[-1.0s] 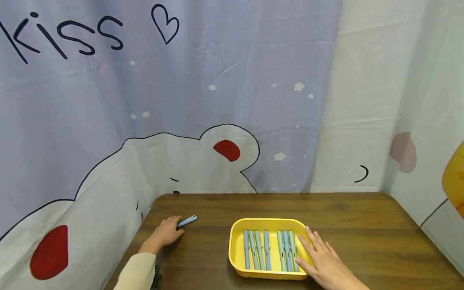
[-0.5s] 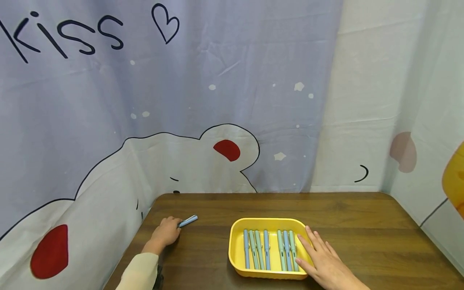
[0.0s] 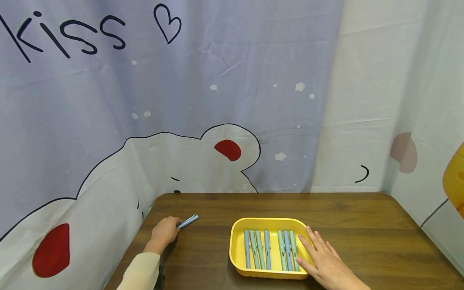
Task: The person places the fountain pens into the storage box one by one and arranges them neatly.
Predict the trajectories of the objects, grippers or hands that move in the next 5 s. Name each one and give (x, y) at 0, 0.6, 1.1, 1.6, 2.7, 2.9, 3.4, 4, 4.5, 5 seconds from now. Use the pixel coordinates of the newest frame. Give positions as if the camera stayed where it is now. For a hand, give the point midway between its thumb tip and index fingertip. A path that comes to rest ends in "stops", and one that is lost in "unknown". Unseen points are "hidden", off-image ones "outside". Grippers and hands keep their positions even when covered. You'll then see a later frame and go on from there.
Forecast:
light blue fountain pen: (184, 224) (183, 220) (186, 216) (196, 213) (223, 223) (227, 224) (238, 228) (251, 231) (257, 235) (261, 239)
left hand: (179, 225) (178, 222) (183, 218) (193, 215) (223, 222) (228, 223) (239, 225) (252, 229) (258, 234) (263, 238)

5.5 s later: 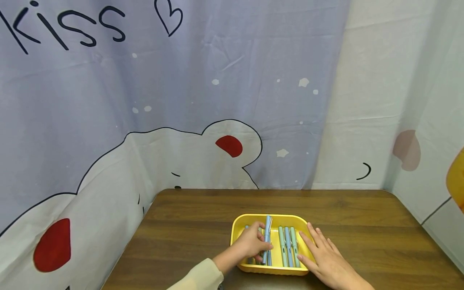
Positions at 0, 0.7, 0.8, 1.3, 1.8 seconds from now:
light blue fountain pen: (267, 239) (271, 243) (271, 243) (275, 245) (276, 245)
left hand: (267, 236) (271, 240) (272, 241) stops

